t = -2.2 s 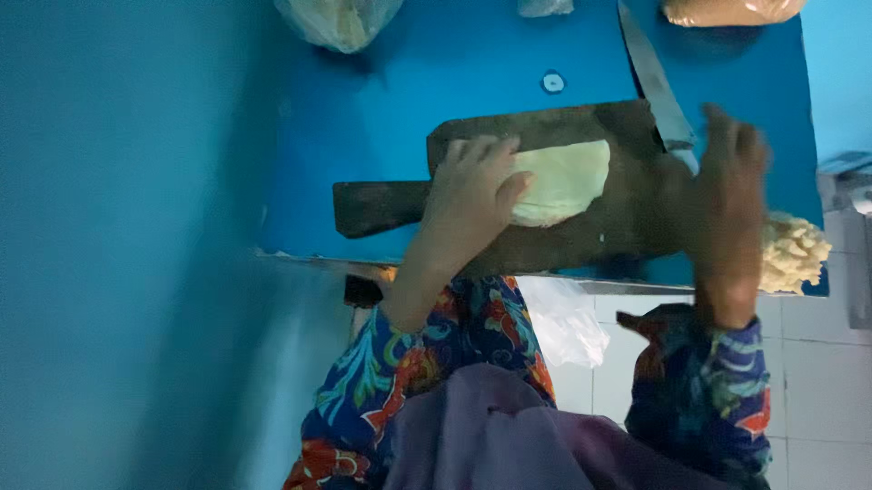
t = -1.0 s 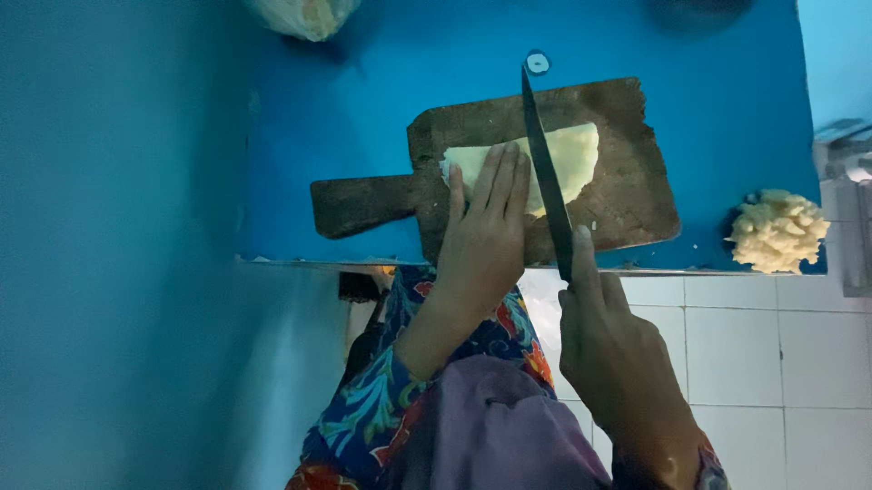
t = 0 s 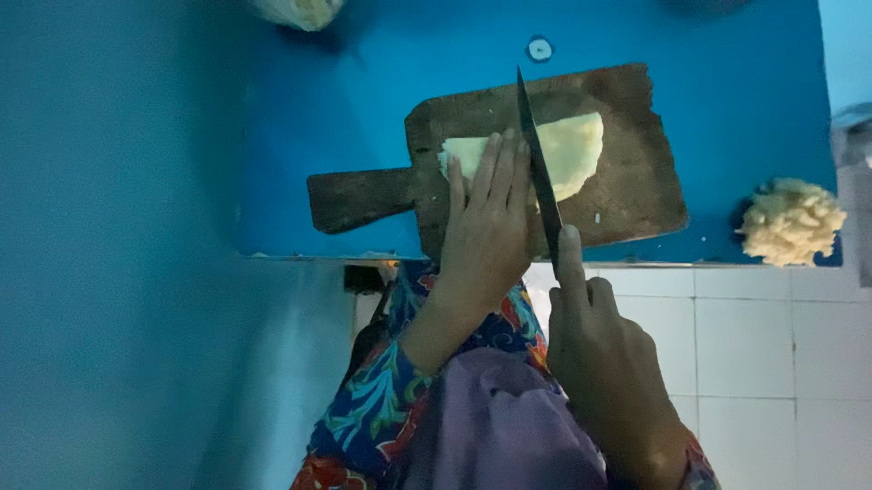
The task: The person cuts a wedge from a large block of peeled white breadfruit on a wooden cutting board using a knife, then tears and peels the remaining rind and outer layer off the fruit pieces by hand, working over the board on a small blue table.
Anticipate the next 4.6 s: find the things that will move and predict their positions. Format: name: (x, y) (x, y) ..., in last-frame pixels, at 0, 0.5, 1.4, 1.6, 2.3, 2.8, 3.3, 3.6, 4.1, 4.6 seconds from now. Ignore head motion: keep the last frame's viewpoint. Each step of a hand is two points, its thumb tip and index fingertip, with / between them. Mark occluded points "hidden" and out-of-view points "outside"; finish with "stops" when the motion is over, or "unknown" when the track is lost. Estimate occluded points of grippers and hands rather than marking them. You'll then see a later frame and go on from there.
large kitchen knife: (548, 207) (543, 202) (543, 213) (536, 183) (543, 214) (541, 218) (543, 214) (630, 337) (625, 49) (654, 55)
folded wedge of pale wrappers: (523, 159) (524, 161) (524, 164) (521, 160) (522, 159) (521, 159) (524, 160) (486, 158) (482, 184) (578, 154)
left hand: (538, 211)/(517, 149) (531, 210)/(513, 151) (521, 219)/(515, 157) (535, 225)/(513, 158) (522, 212)/(515, 149) (543, 218)/(517, 153) (518, 210)/(517, 149) (511, 197)/(509, 145) (483, 187)/(452, 163) (562, 146)/(534, 132)
right hand: (552, 306)/(571, 228) (555, 319)/(567, 233) (552, 317)/(566, 246) (549, 287)/(565, 219) (553, 320)/(571, 244) (552, 324)/(565, 253) (553, 309)/(564, 239) (593, 378)/(596, 314) (648, 117)/(655, 69) (639, 134)/(634, 110)

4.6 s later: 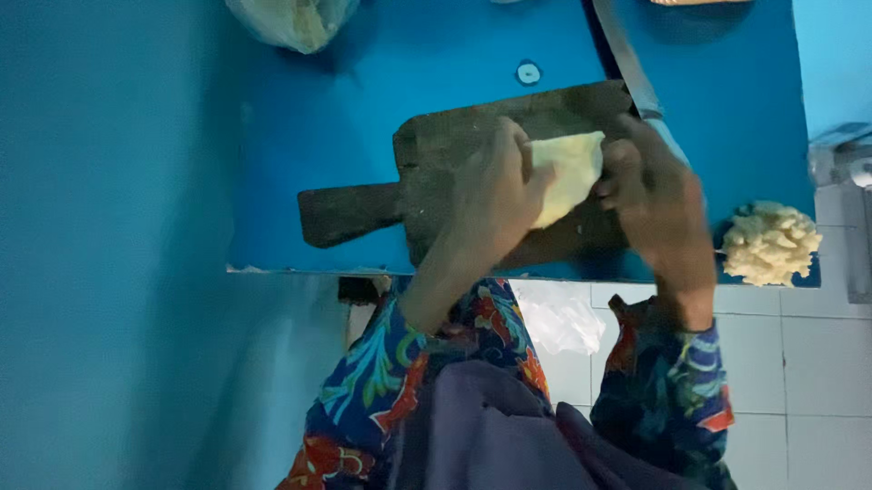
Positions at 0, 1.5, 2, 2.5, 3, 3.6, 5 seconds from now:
folded wedge of pale wrappers: (561, 174) (303, 119) stops
clear plastic bag: hidden outside (510, 112) (517, 125) (510, 112) (522, 89) hidden
stack of round pale wrappers: hidden outside (499, 125) (448, 120) (496, 123) (518, 100) (713, 164)
left hand: (550, 164)/(523, 149) (428, 59)/(412, 44) (482, 84)/(468, 75) (415, 59)/(422, 62) (464, 71)/(469, 72) (439, 28)/(444, 29) outside
right hand: (624, 154)/(620, 130) outside (621, 55)/(610, 16) (679, 101)/(687, 86) (546, 142)/(539, 127) (557, 108)/(575, 75) (803, 158)/outside

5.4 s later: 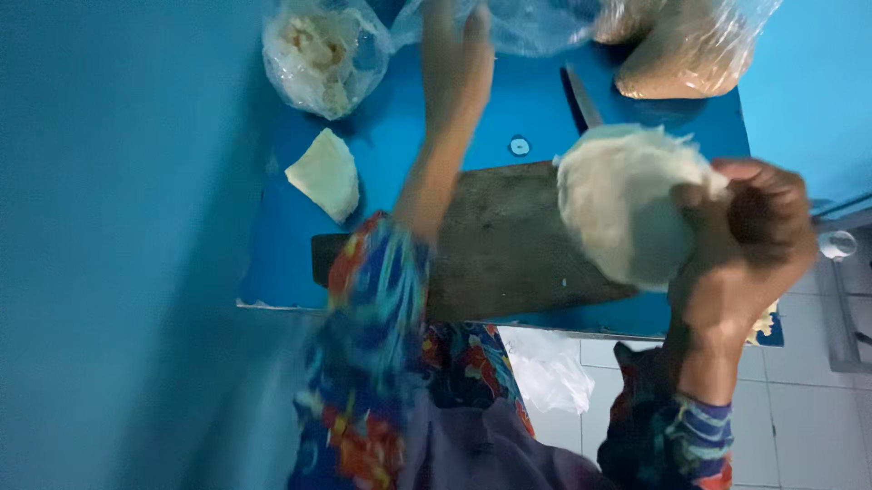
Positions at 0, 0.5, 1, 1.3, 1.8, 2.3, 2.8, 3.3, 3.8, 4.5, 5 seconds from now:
clear plastic bag: (504, 23) (481, 46) stops
stack of round pale wrappers: (638, 207) (490, 245) (490, 246) (496, 231) (512, 253) (512, 248) (514, 250) (520, 239) (518, 244) (516, 252) (407, 233)
thin round pale wrapper: hidden hidden hidden hidden hidden hidden hidden hidden hidden (531, 221) (629, 208)
left hand: (481, 20)/outside (413, 240)/(468, 214) (423, 265)/(479, 241) (432, 272)/(490, 233) (436, 263)/(430, 233) (440, 275)/(436, 242) (481, 302)/(429, 249) (505, 265)/(448, 222) (512, 278)/(450, 228) (493, 261)/(459, 218) (370, 244)/(341, 216)
right hand: (690, 194)/(725, 181) (550, 275)/(542, 254) (481, 326)/(488, 278) (521, 287)/(530, 259) (565, 260)/(575, 242) (507, 321)/(508, 305) (539, 280)/(536, 271) (523, 278)/(531, 252) (542, 275)/(531, 271) (590, 201)/(595, 209) (672, 168)/(673, 165)

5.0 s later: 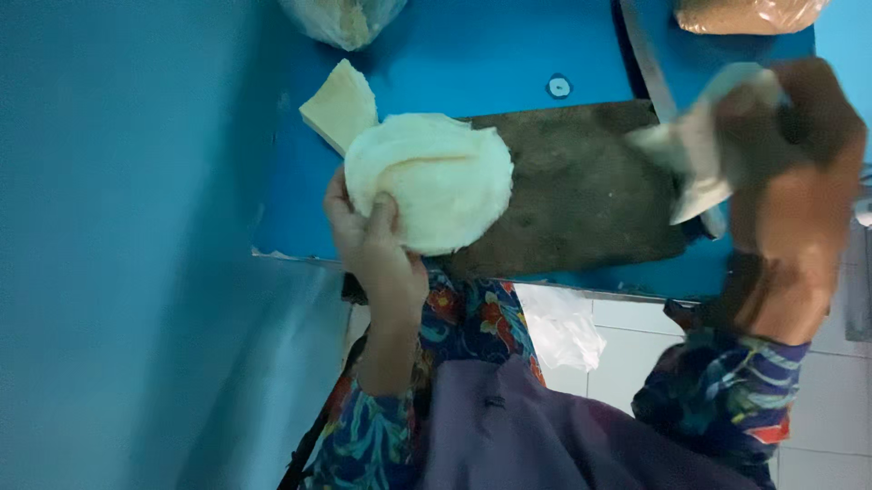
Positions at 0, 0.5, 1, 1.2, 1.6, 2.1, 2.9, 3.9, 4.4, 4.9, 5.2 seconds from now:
thin round pale wrapper: (708, 143) (585, 193) (569, 192) (564, 193) (575, 221) stops
thin round pale wrapper: hidden hidden hidden hidden hidden hidden (479, 191) (579, 148) (558, 183) (604, 154) (597, 133)
left hand: (389, 193)/(358, 162) (531, 181)/(522, 140) (532, 152)/(531, 150) (525, 150)/(520, 146) (527, 244)/(533, 212) (393, 228)/(370, 202) (407, 152)/(427, 148) (531, 191)/(551, 175) (515, 232)/(531, 215) (555, 94)/(560, 123) (558, 92)/(553, 114)
right hand: (739, 110)/(738, 108) (607, 165)/(608, 160) (604, 181)/(607, 158) (597, 196)/(597, 158) (594, 215)/(592, 182) (465, 186)/(457, 160) (558, 179)/(560, 158) (633, 190)/(622, 156) (604, 220)/(597, 208) (658, 116)/(661, 100) (661, 114)/(661, 105)

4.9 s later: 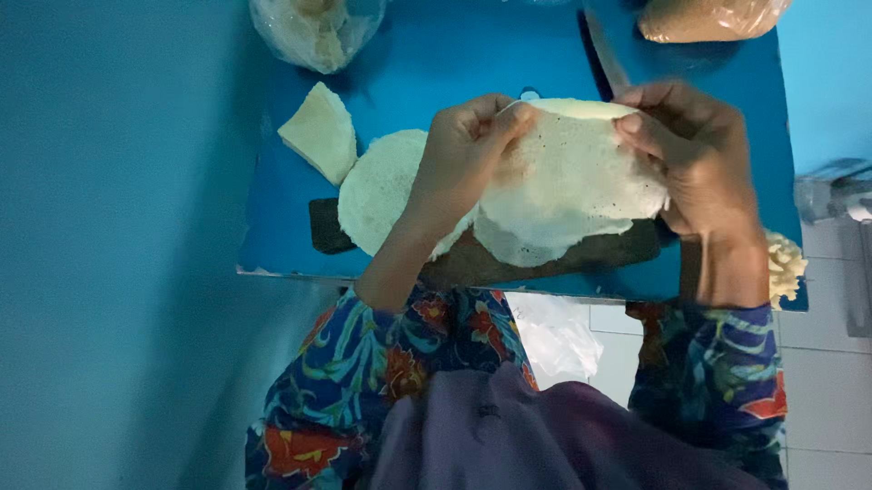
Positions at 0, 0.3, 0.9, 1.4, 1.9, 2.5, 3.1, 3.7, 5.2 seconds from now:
stack of round pale wrappers: (395, 193) (395, 193) (395, 193) (395, 193) (395, 193) (395, 193) (410, 187) (372, 223) (499, 227)
thin round pale wrapper: (572, 166) (563, 147) (529, 200) (530, 206) (529, 200) (522, 200) (557, 186) stops
left hand: (524, 109)/(533, 135) (527, 108)/(525, 127) (501, 244)/(498, 241) (521, 278)/(524, 244) (523, 280)/(528, 246) (493, 271)/(506, 243) (349, 221)/(320, 188) (327, 237)/(366, 201) (494, 270)/(505, 234)
right hand: (625, 125)/(627, 110) (627, 124)/(627, 115) (573, 244)/(568, 232) (558, 169)/(576, 164) (566, 154)/(566, 144) (542, 191)/(538, 134) (395, 237)/(381, 198) (512, 187)/(525, 132) (523, 266)/(511, 264)

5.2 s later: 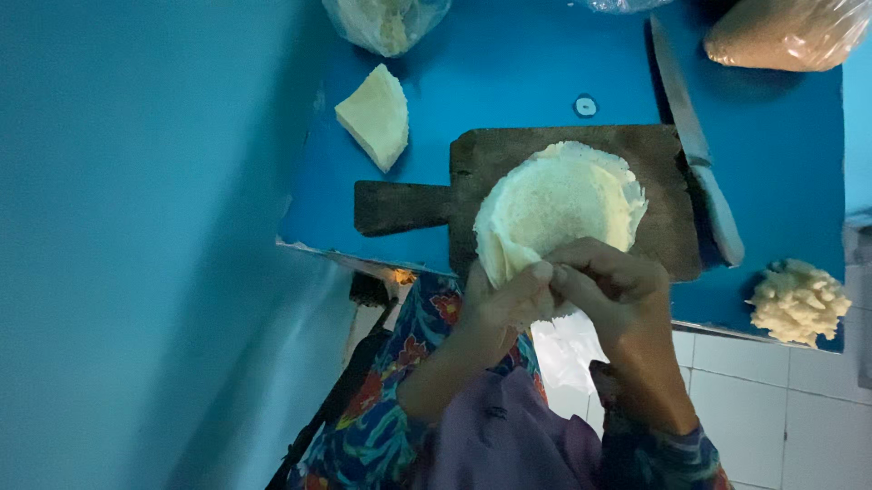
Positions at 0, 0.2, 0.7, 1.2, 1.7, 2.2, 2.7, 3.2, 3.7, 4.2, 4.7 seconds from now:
stack of round pale wrappers: (545, 229) (547, 229) (541, 235) (529, 227) (538, 235) (507, 230) (443, 204) (437, 209) stops
thin round pale wrapper: hidden hidden (536, 264) (537, 258) (566, 224) (620, 223) (752, 228) (556, 247) (555, 226) (561, 225) (574, 275)
left hand: (529, 272)/(540, 238) (525, 273)/(540, 239) (524, 274)/(539, 241) (515, 256)/(529, 230) (514, 255)/(531, 236) (465, 238)/(476, 218) (427, 195)/(375, 163) (497, 241)/(545, 228) (521, 258)/(569, 244) (567, 270)/(578, 215) (549, 256)/(556, 255)
right hand: (560, 271)/(547, 268) (560, 268)/(551, 269) (577, 260)/(563, 258) (574, 258)/(560, 257) (595, 244)/(590, 234) (676, 203)/(682, 201) (826, 217)/(803, 215) (599, 251)/(596, 227) (563, 289)/(557, 280) (576, 295)/(574, 289) (622, 265)/(609, 262)

